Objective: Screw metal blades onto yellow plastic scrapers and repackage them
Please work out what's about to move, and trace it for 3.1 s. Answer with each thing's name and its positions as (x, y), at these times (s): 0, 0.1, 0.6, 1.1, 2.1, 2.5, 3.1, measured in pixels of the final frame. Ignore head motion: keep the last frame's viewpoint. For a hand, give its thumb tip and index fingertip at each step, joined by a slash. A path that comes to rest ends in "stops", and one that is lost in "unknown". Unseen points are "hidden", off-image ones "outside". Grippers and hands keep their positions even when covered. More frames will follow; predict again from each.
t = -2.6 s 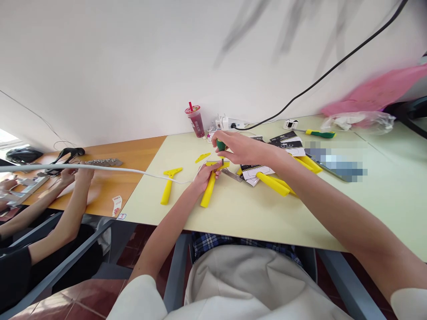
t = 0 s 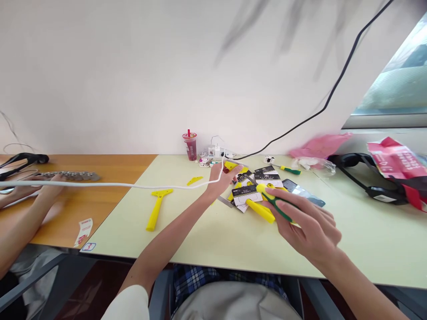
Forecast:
yellow scraper with metal blade: (235, 167) (221, 184) (215, 184) (214, 180) (206, 179) (207, 180) (208, 182)
green and yellow screwdriver: (270, 200) (260, 212) (235, 223) stops
smartphone: (305, 194) (305, 194) (305, 194) (304, 196) (293, 166) (294, 169) (296, 174)
left hand: (248, 166)/(239, 171) (236, 161)/(230, 167) (214, 158)/(213, 164) (205, 157)/(211, 157) (202, 157)/(204, 156) (203, 158)/(205, 158) (205, 160)/(207, 160)
right hand: (267, 204)/(266, 208) (262, 221)/(258, 226) (239, 233)/(231, 220) (298, 200)/(307, 189) (290, 171)/(300, 171) unknown

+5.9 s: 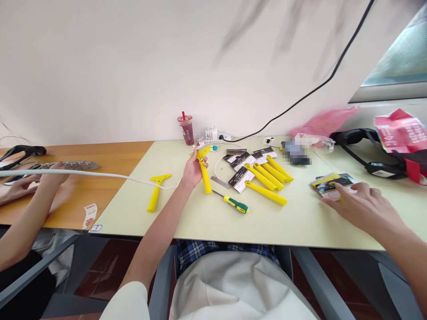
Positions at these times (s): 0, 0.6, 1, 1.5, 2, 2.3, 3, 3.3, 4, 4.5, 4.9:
yellow scraper with metal blade: (204, 169) (204, 169) (204, 170) (203, 169) (199, 165) (197, 164) (190, 161) (190, 162) (191, 163) stops
yellow scraper with card label: (340, 197) (353, 204) stops
yellow scraper with card label: (258, 189) (254, 183) (325, 168) (329, 200) (332, 210) stops
yellow scraper with card label: (256, 174) (256, 174) (256, 174) (256, 174) (257, 168) (307, 194) (320, 203) stops
yellow scraper with card label: (264, 172) (264, 172) (264, 172) (264, 172) (264, 172) (264, 172) (263, 171) (268, 165) (306, 201) (308, 204) (308, 204)
yellow scraper with card label: (271, 170) (271, 170) (271, 170) (271, 170) (271, 170) (271, 170) (271, 170) (271, 170) (271, 170) (267, 164) (271, 161)
left hand: (196, 147)/(198, 151) (196, 146)/(199, 150) (197, 147)/(199, 151) (193, 149)/(197, 151) (188, 147)/(191, 149) (184, 145)/(189, 147) (178, 144)/(180, 144) (180, 145)/(181, 146) (182, 146)/(183, 147) stops
right hand: (323, 195)/(333, 189) (255, 182)/(254, 184) (327, 174)/(327, 166) (310, 180)/(316, 178) (250, 162)/(246, 151) (301, 179)/(296, 165) (269, 175)/(271, 164) (261, 159)/(255, 148) (303, 197)/(301, 184) (263, 168)/(262, 163) (266, 157)/(264, 147)

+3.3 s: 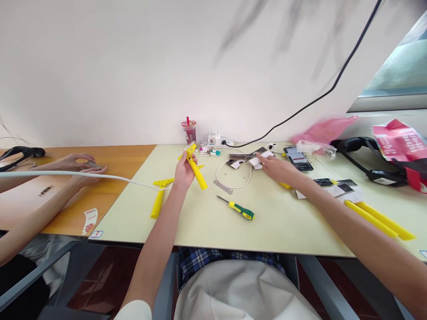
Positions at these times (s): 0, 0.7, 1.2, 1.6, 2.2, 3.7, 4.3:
green and yellow screwdriver: (238, 209) (238, 209) (238, 209) (238, 209) (238, 209) (238, 209) (236, 184)
yellow scraper with card label: (274, 171) (314, 208) (319, 211) stops
yellow scraper with card label: (275, 175) (275, 175) (271, 170) (275, 167) (303, 207) (308, 214) (308, 214)
yellow scraper with card label: (282, 172) (282, 172) (282, 172) (282, 172) (282, 172) (290, 207) (301, 209)
right hand: (265, 165)/(259, 154) (309, 204)/(306, 190) (267, 174)/(266, 169) (270, 162)/(267, 153) (305, 213)/(291, 192) (292, 212)/(287, 200) (233, 186)/(235, 188)

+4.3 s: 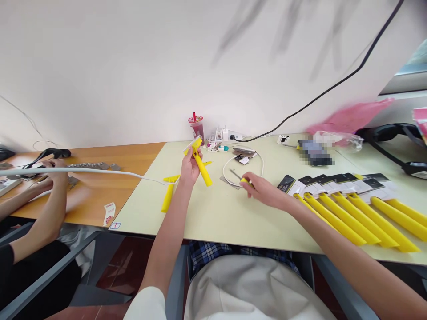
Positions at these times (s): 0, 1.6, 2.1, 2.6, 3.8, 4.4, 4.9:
yellow scraper with metal blade: (199, 162) (277, 162) (275, 164) (262, 182) (264, 186) (273, 188) (273, 185)
green and yellow screwdriver: (244, 180) (298, 160) (296, 159) (274, 163) (278, 166) (281, 164) (285, 163)
left hand: (190, 145)/(193, 145) (242, 165)/(240, 164) (239, 150)/(241, 153) (247, 165)/(247, 161) (226, 163)/(225, 162) (241, 176)/(236, 178) (224, 159)/(224, 159)
right hand: (241, 182)/(244, 184) (283, 147)/(293, 157) (280, 149)/(290, 158) (256, 165)/(268, 167) (261, 160)/(273, 166) (261, 160)/(273, 166) (265, 157)/(277, 164)

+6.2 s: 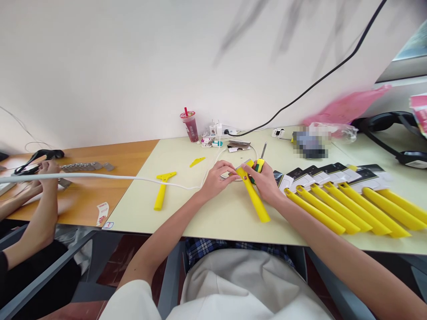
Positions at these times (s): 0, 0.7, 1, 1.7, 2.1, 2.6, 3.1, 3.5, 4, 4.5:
yellow scraper with metal blade: (252, 193) (250, 192) (249, 192) (249, 192) (251, 182) (236, 128) (223, 163) (222, 168) (228, 170) (193, 154)
green and yellow screwdriver: (259, 165) (256, 167) (255, 167) (255, 168) (258, 159) (263, 141) (242, 168) (239, 175) (242, 171) (305, 198)
left hand: (241, 176)/(237, 176) (240, 176)/(235, 175) (240, 174)/(233, 174) (240, 174)/(233, 170) (239, 165)/(235, 162) (224, 115)/(220, 116) (213, 150)/(210, 150) (215, 152)/(213, 150) (223, 155)/(226, 155) (188, 144)/(190, 137)
right hand: (239, 164)/(252, 168) (239, 164)/(248, 170) (238, 165)/(247, 171) (238, 165)/(245, 171) (239, 156)/(252, 161) (247, 142)/(257, 144) (225, 171)/(237, 172) (220, 180)/(231, 177) (223, 173)/(233, 173) (298, 205)/(305, 206)

